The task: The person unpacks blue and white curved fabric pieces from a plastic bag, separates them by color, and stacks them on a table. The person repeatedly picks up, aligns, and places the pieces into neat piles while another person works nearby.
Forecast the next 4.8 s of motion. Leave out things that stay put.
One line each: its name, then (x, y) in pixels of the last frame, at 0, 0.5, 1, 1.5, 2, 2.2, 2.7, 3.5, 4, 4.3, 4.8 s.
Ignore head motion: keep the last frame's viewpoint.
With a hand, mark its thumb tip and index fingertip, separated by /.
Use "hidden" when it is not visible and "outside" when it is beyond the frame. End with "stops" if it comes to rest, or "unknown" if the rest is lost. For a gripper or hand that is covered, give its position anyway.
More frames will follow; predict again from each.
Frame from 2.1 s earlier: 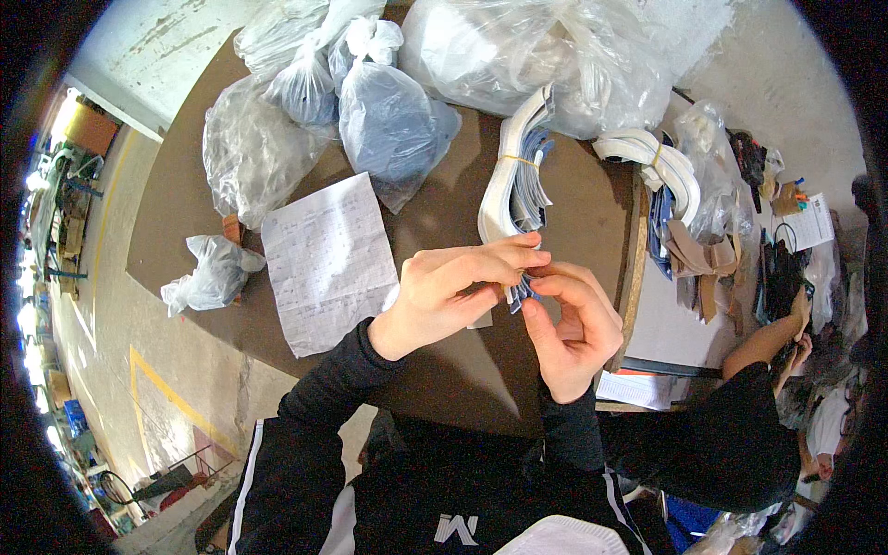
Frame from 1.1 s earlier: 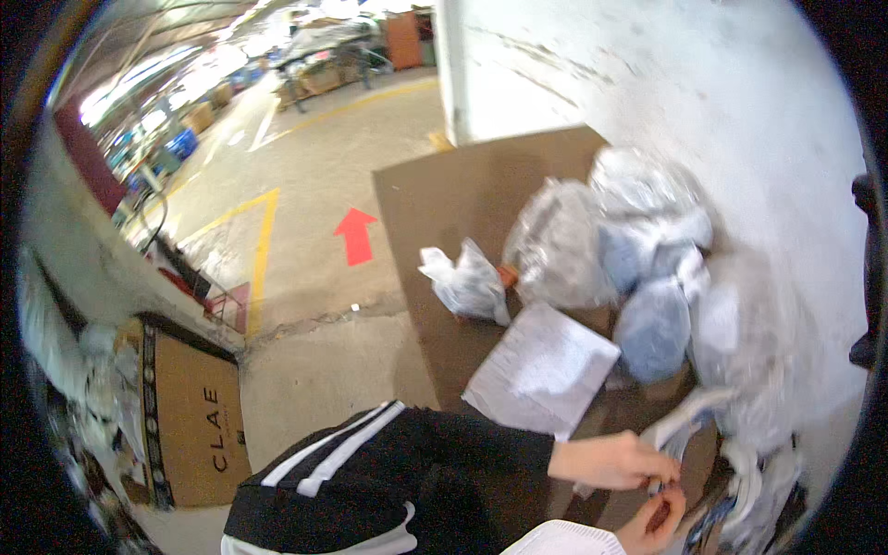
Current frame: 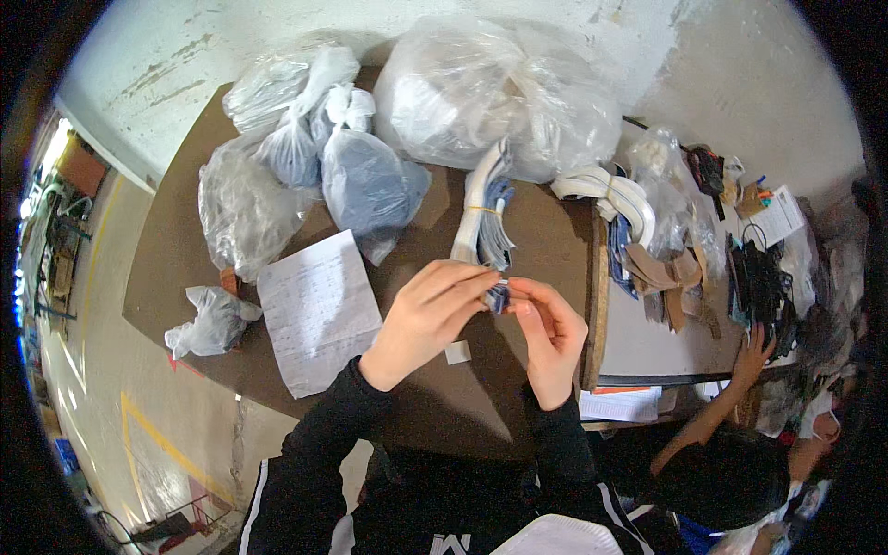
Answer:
small banded bundle of blue and white tabs: (497, 296) (488, 318) (490, 331) (492, 334) (494, 329) (495, 331) (493, 322) (551, 269) (556, 264) (508, 274) (512, 290)
banded bundle of white and grey-blue curved pieces: (484, 211) (484, 211) (484, 211) (484, 211) (484, 211) (484, 211) (484, 211) (486, 223) (492, 258) (503, 263) (501, 280)
left hand: (479, 307)/(492, 276) (483, 322)/(493, 298) (481, 325)/(490, 313) (484, 329)/(492, 313) (484, 324)/(494, 307) (484, 324)/(494, 307) (481, 319)/(492, 300) (481, 218)/(448, 206) (496, 256)/(481, 234) (510, 277)/(489, 230) (514, 312)/(508, 267)
right hand: (508, 307)/(513, 281) (500, 330)/(507, 299) (501, 338)/(508, 327) (502, 339)/(510, 325) (496, 336)/(508, 317) (495, 337)/(507, 318) (502, 334)/(506, 318) (570, 272)/(560, 255) (569, 270)/(557, 253) (520, 287)/(520, 274) (529, 292)/(530, 284)

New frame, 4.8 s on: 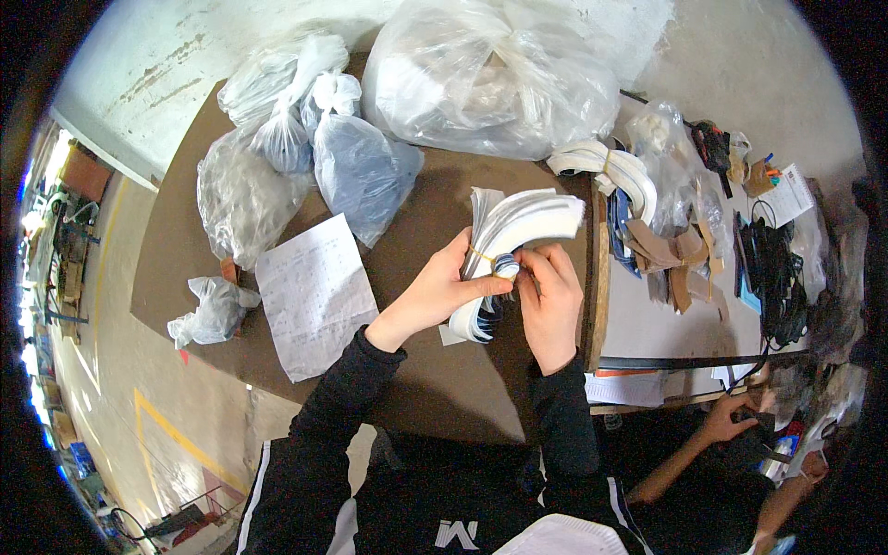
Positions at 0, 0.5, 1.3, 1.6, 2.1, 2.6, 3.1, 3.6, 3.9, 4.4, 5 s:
small banded bundle of blue and white tabs: (505, 266) (508, 262) (463, 222) hidden hidden hidden hidden hidden hidden hidden hidden
banded bundle of white and grey-blue curved pieces: (491, 255) (490, 253) (443, 233) (472, 266) (475, 267) (493, 255) (478, 263) (409, 218) (170, 221) (204, 218) (206, 240)
small square paper label: (450, 334) (450, 334) (482, 311) (518, 260) (500, 257) (515, 251) (492, 253) (275, 230) (154, 223) (181, 225) (208, 228)
bundle of blue curved pieces with white backs: (609, 164) (609, 164) (609, 164) (609, 164) (609, 164) (609, 164) (609, 164) (609, 164) (607, 160) (743, 196) (495, 257)
yellow rubber band: (606, 160) (606, 160) (606, 160) (606, 160) (606, 160) (606, 160) (606, 160) (606, 160) (658, 164) (748, 181) (485, 269)
folded white paper tag: hidden hidden hidden hidden hidden hidden hidden hidden hidden (744, 194) (493, 267)
left hand: (507, 288)/(501, 243) (506, 281)/(499, 241) (457, 233)/(460, 217) (480, 262)/(468, 220) (477, 256)/(472, 250) (492, 267)/(491, 250) (481, 246)/(467, 230) (363, 224)/(381, 203) (150, 254)/(145, 233) (193, 238)/(181, 229) (476, 275)/(486, 234)
right hand: (522, 268)/(522, 259) (521, 274)/(520, 274) (501, 307)/(498, 307) (531, 272)/(525, 254) (512, 261)/(512, 251) (529, 256)/(526, 247) (512, 261)/(509, 243) (628, 248)/(633, 231) (586, 175)/(599, 130) (771, 190)/(741, 147) (509, 230)/(470, 222)

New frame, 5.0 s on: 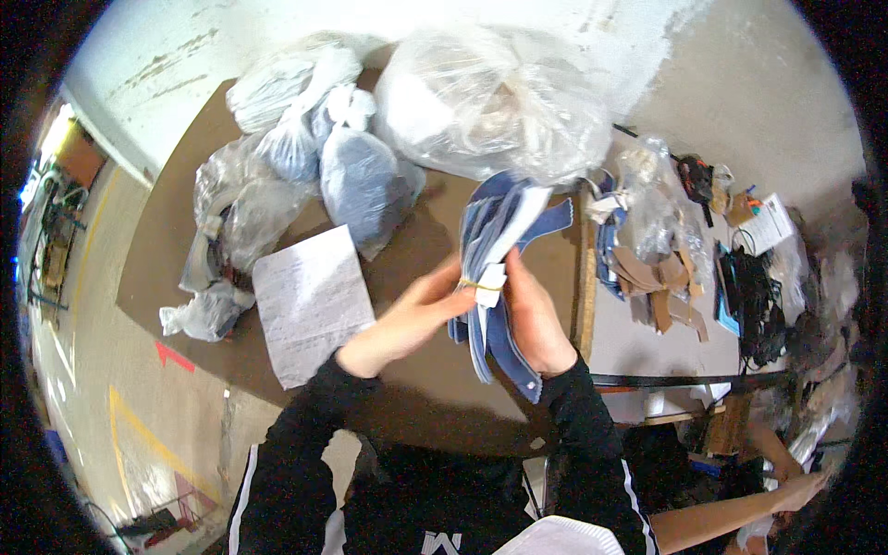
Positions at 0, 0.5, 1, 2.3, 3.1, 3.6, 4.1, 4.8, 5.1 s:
bundle of blue curved pieces with white backs: (493, 275) (477, 290) (488, 301) (462, 315) (454, 304) (428, 272) (458, 301) (463, 293) (464, 293)
yellow rubber band: (483, 286) (483, 297) (486, 312) (568, 283) (548, 278) (523, 276) (531, 298) (527, 293) hidden
folded white paper tag: (490, 284) hidden hidden (445, 314) (445, 298) (414, 256) (452, 295) (455, 285) (463, 302)
left hand: (476, 291)/(484, 253) (491, 305)/(495, 270) (498, 314)/(503, 294) (456, 311)/(479, 316) (456, 320)/(470, 307) (430, 267)/(446, 259) (467, 316)/(471, 298) (472, 314)/(477, 264) (476, 321)/(483, 269)
right hand: (507, 250)/(469, 242) (495, 309)/(497, 300) (513, 344)/(494, 335) (638, 259)/(620, 244) (623, 247)/(599, 233) (575, 267)/(561, 272) (638, 330)/(594, 309) (471, 298)/(476, 270) (478, 310)/(486, 295)

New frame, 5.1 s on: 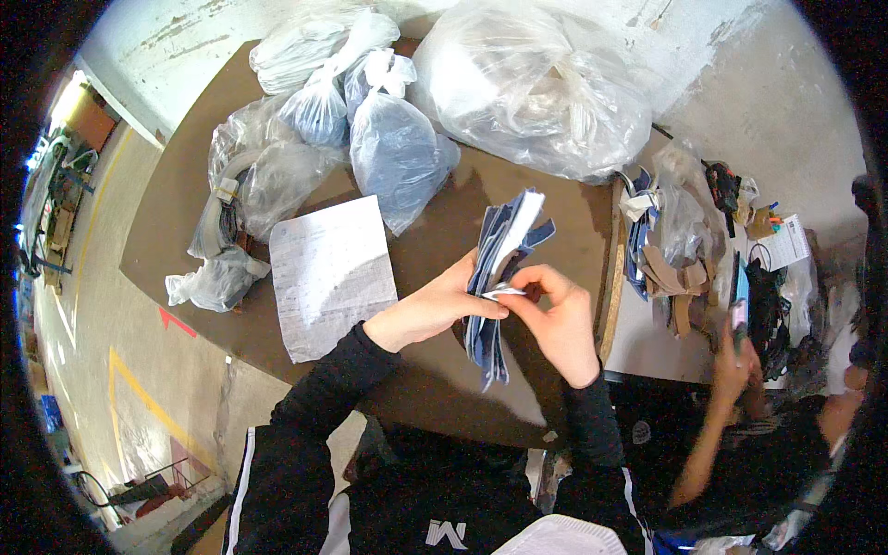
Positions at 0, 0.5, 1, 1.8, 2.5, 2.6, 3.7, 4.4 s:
bundle of blue curved pieces with white backs: (494, 277) (495, 269) (506, 270) (489, 256) (499, 267) (499, 267) (497, 269) (485, 248)
folded white paper tag: (505, 291) (566, 283) stops
few blue curved fabric strips: hidden hidden hidden (586, 261) (537, 268) (540, 267) (603, 285) (603, 285)
left hand: (505, 309)/(515, 255) (492, 279)/(508, 260) (512, 297)/(514, 254) (499, 278)/(493, 246) (496, 281)/(498, 256) (497, 281)/(501, 256) (507, 282)/(512, 252) (486, 252)/(498, 236)
right hand: (507, 297)/(518, 282) (580, 265)/(589, 256) (514, 270)/(519, 262) (573, 274)/(572, 243) (516, 277)/(510, 267) (519, 275)/(513, 264) (527, 273)/(547, 258) (546, 259)/(549, 255)

